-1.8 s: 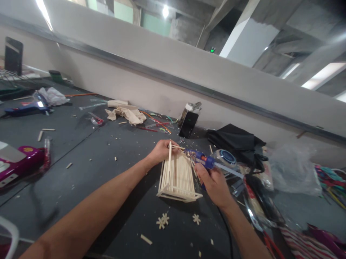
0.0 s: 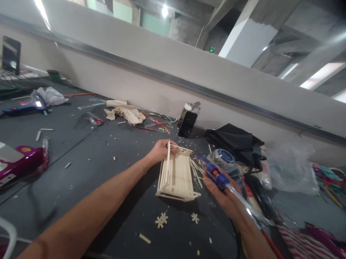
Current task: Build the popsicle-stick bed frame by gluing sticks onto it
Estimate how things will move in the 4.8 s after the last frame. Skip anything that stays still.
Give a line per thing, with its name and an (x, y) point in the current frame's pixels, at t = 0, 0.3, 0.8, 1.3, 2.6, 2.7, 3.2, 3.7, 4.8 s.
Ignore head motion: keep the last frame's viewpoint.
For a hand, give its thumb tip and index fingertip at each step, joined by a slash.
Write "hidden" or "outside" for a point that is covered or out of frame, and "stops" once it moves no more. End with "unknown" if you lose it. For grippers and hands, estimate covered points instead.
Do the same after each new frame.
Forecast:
blue hot glue gun: (217, 176) (214, 178) (212, 176) (231, 158) (205, 169) (205, 169) (204, 169) (204, 169) (201, 170)
right hand: (205, 179)/(204, 175) (203, 183)/(203, 179) (201, 180)/(200, 176) (216, 166)/(215, 162) (197, 174)/(195, 171) (196, 173)/(195, 171) (195, 172)/(194, 172) stops

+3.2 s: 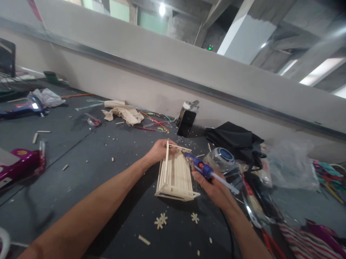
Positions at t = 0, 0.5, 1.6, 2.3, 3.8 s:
blue hot glue gun: (203, 168) (203, 168) (200, 169) (198, 166) (193, 168)
right hand: (194, 172)/(193, 171) (194, 172)/(193, 171) (192, 173)/(191, 172) (191, 171)/(193, 172) (186, 172)/(192, 171)

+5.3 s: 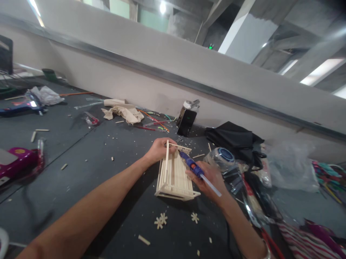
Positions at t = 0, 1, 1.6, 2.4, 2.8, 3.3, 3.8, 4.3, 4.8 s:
blue hot glue gun: (194, 167) (197, 169) (199, 168) (207, 198) (203, 205) stops
right hand: (188, 171)/(194, 173) (190, 171)/(197, 174) (191, 172)/(198, 173) (212, 203)/(208, 193) (211, 209)/(206, 195) (184, 153)/(183, 144) (181, 151)/(179, 150) stops

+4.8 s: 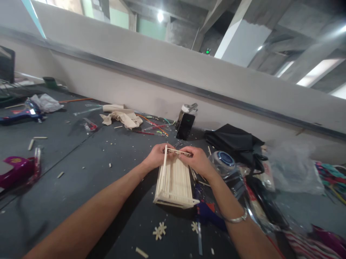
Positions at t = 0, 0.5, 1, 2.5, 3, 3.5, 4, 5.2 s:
blue hot glue gun: (205, 212) (205, 212) (205, 212) (205, 212) (205, 212) (205, 212) (205, 212) (257, 246)
left hand: (177, 155)/(174, 153) (177, 156)/(174, 153) (176, 156)/(175, 153) (176, 156)/(176, 152) (175, 156)/(175, 152) (174, 157)/(176, 151) (163, 151)/(169, 140) (194, 231)/(192, 233)
right hand: (180, 155)/(178, 155) (180, 155)/(178, 155) (180, 155)/(178, 156) (183, 159)/(181, 158) (185, 157)/(182, 158) (185, 160)/(182, 153) (235, 218)/(228, 202) (246, 249)/(244, 228)

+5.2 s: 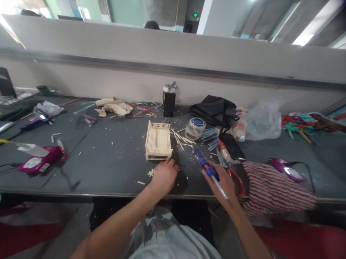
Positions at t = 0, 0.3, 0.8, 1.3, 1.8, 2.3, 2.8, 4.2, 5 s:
blue hot glue gun: (207, 166) (199, 171) (196, 175) (191, 178) stops
small wooden snowflake: (176, 169) (177, 170) (173, 172) (173, 174) (159, 177) (160, 178) (150, 154) hidden hidden
left hand: (174, 171)/(174, 173) (174, 172)/(174, 174) (170, 171)/(169, 180) (168, 172)/(169, 178) (151, 162)/(152, 162) (144, 164)/(144, 158) (149, 157)/(147, 147) (152, 154)/(152, 151) (151, 153)/(151, 152)
right hand: (205, 172)/(206, 163) (205, 176)/(200, 165) (202, 180)/(197, 169) (189, 177)/(187, 173) (165, 161)/(165, 163) (163, 178)/(162, 178) (156, 155)/(154, 155) (157, 164)/(157, 161) (156, 164)/(155, 162)

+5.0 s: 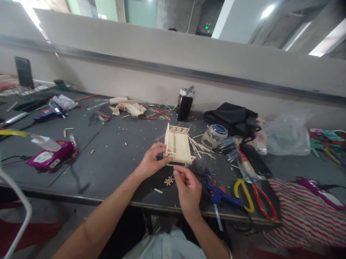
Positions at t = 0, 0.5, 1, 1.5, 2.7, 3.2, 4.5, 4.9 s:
small wooden snowflake: hidden hidden hidden hidden (181, 183) (190, 178) stops
small wooden snowflake: (170, 180) (170, 180) (170, 180) (170, 180) (170, 180) (172, 175) (186, 180) (185, 181)
left hand: (172, 158)/(171, 156) (172, 159)/(171, 157) (172, 159)/(172, 157) (171, 159)/(171, 158) (170, 187)/(169, 179) (172, 174)/(173, 179) (187, 178)/(189, 183) (182, 175)/(180, 179)
right hand: (176, 171)/(174, 168) (175, 172)/(173, 170) (175, 172)/(172, 170) (174, 173)/(172, 170) (185, 190)/(182, 188) (194, 182)/(192, 182) (190, 183)/(186, 180) (187, 183)/(186, 182)

